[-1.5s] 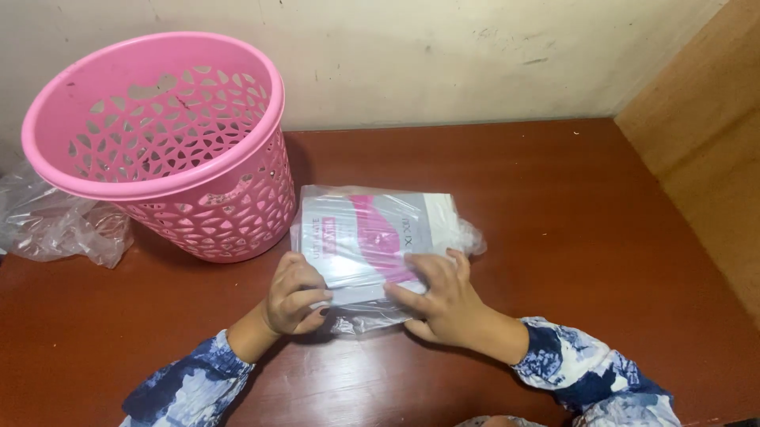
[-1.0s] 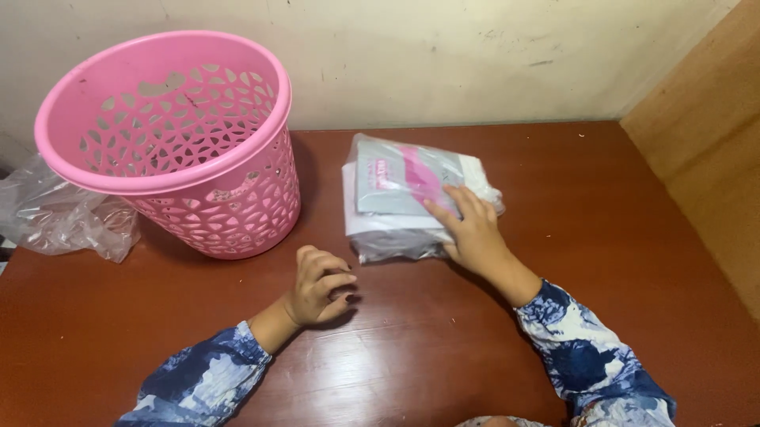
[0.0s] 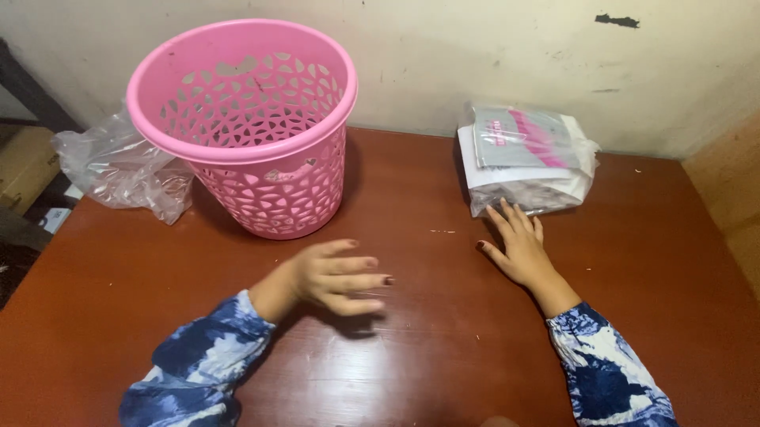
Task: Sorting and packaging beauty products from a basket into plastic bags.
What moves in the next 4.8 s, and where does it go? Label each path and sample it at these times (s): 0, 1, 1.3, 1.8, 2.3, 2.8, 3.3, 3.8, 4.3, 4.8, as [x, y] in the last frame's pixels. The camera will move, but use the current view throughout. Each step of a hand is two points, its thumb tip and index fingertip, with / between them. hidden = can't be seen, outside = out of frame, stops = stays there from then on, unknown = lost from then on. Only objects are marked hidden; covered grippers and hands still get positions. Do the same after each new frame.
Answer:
empty clear plastic bag: [122, 170] [325, 100] [407, 72] [471, 223] [460, 244] [510, 164] [420, 212] [427, 213] [432, 215] [434, 216]
right hand: [482, 244]/[487, 206] [478, 247]/[482, 206] [475, 245]/[491, 203] [522, 225]/[523, 211] [493, 262]/[512, 211] [571, 253]/[594, 229] [481, 259]/[478, 227] [411, 400]/[375, 375] [352, 421]/[324, 400] [351, 387]/[331, 377]

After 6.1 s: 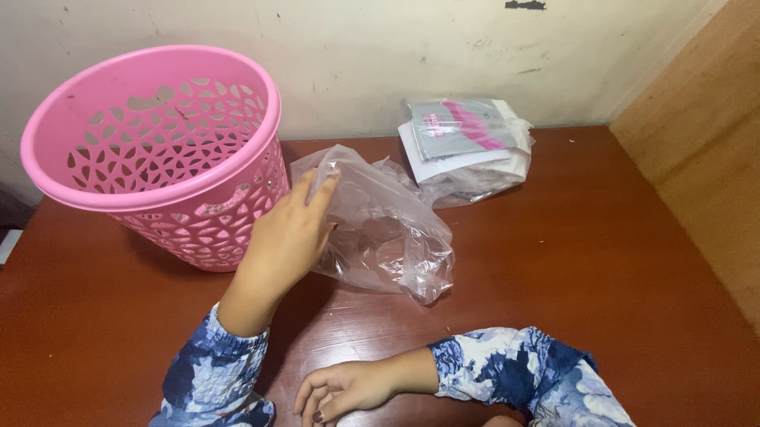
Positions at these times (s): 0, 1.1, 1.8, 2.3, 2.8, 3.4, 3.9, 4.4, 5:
empty clear plastic bag: [378, 223] [379, 224] [380, 225] [378, 223] [379, 225] [381, 226] [382, 224] [373, 227] [352, 173]
left hand: [325, 224]/[330, 171] [329, 229]/[331, 176] [326, 232]/[331, 178] [325, 231]/[329, 177] [327, 230]/[331, 180] [328, 232]/[332, 178] [331, 235]/[333, 184] [322, 230]/[324, 175] [330, 196]/[286, 176]
right hand: [324, 414]/[301, 411] [325, 414]/[303, 410] [326, 413]/[303, 411] [326, 410]/[303, 409] [326, 413]/[304, 411] [326, 363]/[310, 354] outside/[302, 413] [555, 162]/[548, 166] [448, 207]/[434, 183]

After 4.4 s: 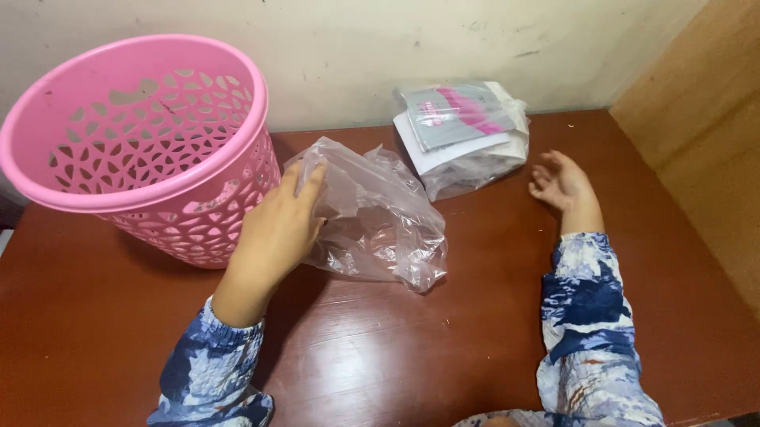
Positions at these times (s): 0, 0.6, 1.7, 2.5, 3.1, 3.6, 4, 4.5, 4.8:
empty clear plastic bag: [370, 215] [349, 161] [381, 193] [405, 205] [395, 217] [406, 212] [400, 200] [393, 198] [395, 227]
left hand: [319, 219]/[320, 163] [327, 184]/[281, 164] [346, 212]/[330, 164] [372, 329]/[388, 306] [307, 207]/[306, 179] [387, 258]/[402, 246] [335, 217]/[334, 209] [309, 255]/[321, 183] [323, 275]/[319, 199]
right hand: [554, 149]/[547, 152] [446, 194]/[431, 170] [445, 204]/[446, 196] [399, 212]/[373, 196] [416, 253]/[382, 233] [411, 219]/[409, 172] [403, 237]/[419, 183] [428, 264]/[410, 189] [444, 305]/[436, 197]

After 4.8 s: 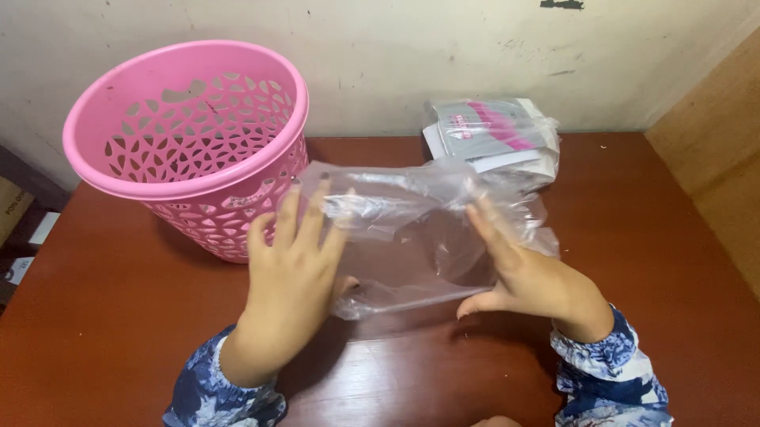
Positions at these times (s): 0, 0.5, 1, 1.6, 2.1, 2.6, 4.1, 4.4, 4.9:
empty clear plastic bag: [422, 235] [449, 153] [439, 181] [453, 160] [448, 162] [402, 223] [397, 219] [387, 209] [401, 209]
left hand: [348, 278]/[351, 204] [322, 220]/[310, 194] [323, 230]/[287, 173] [316, 234]/[272, 207] [318, 238]/[265, 228] [357, 259]/[384, 209] [388, 246]/[381, 178] [379, 243]/[364, 165] [373, 218]/[369, 183]
right hand: [466, 316]/[464, 208] [491, 230]/[600, 173] [509, 231]/[548, 193] [511, 239]/[558, 205] [506, 245]/[571, 208] [464, 257]/[449, 211] [432, 275]/[432, 229] [438, 238]/[438, 231] [476, 215]/[498, 205]

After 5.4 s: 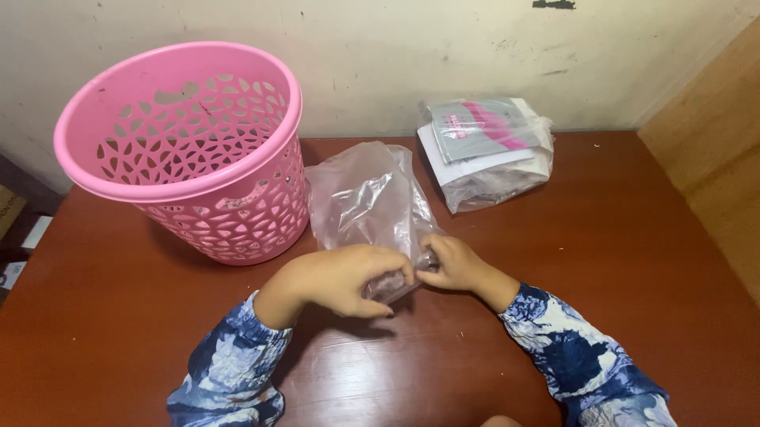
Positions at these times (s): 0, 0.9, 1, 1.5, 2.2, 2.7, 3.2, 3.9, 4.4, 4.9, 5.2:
empty clear plastic bag: [373, 213] [380, 216] [378, 216] [378, 216] [386, 208] [384, 202] [392, 230] [419, 220] [417, 239] [429, 206] [387, 243]
left hand: [385, 313]/[401, 283] [350, 260]/[365, 216] [350, 263]/[366, 215] [347, 259]/[357, 210] [321, 211]/[324, 165] [302, 212]/[296, 193] [326, 246]/[347, 216] [344, 201]/[336, 158] [333, 275]/[352, 236] [342, 243]/[337, 183] [328, 276]/[338, 209]
right hand: [416, 272]/[423, 248] [439, 231]/[447, 229] [434, 235]/[439, 229] [432, 242]/[429, 230] [477, 209]/[487, 209] [476, 218]/[488, 214] [470, 220]/[469, 201] [523, 239]/[525, 210] [507, 235]/[521, 221] [543, 240]/[547, 242] [491, 286]/[459, 251]

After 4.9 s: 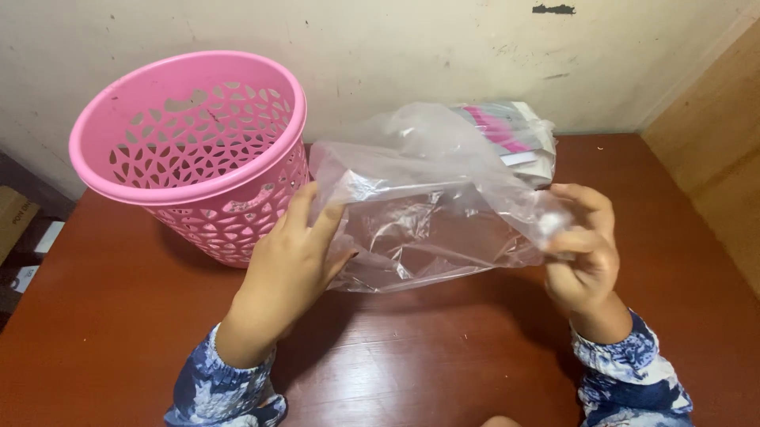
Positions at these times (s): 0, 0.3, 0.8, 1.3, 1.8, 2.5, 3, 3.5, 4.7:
bagged gray and pink beauty products: [496, 145] [496, 145] [480, 155] [475, 160] [482, 155] [485, 157] [476, 153] [448, 146] [534, 150]
empty clear plastic bag: [427, 208] [389, 246] [390, 270] [390, 270] [377, 242] [368, 224] stops
left hand: [346, 247]/[340, 189] [333, 280]/[342, 215] [363, 259]/[354, 223] [384, 280]/[391, 240] [401, 327]/[410, 279] [391, 297]/[390, 257] stops
right hand: [543, 243]/[546, 243] [493, 289]/[462, 255] [481, 205]/[487, 165] [473, 190]/[487, 147] [497, 183]/[501, 150] [550, 158]/[566, 166] [521, 163]/[528, 181] [505, 161]/[533, 149] [603, 143]/[637, 125]

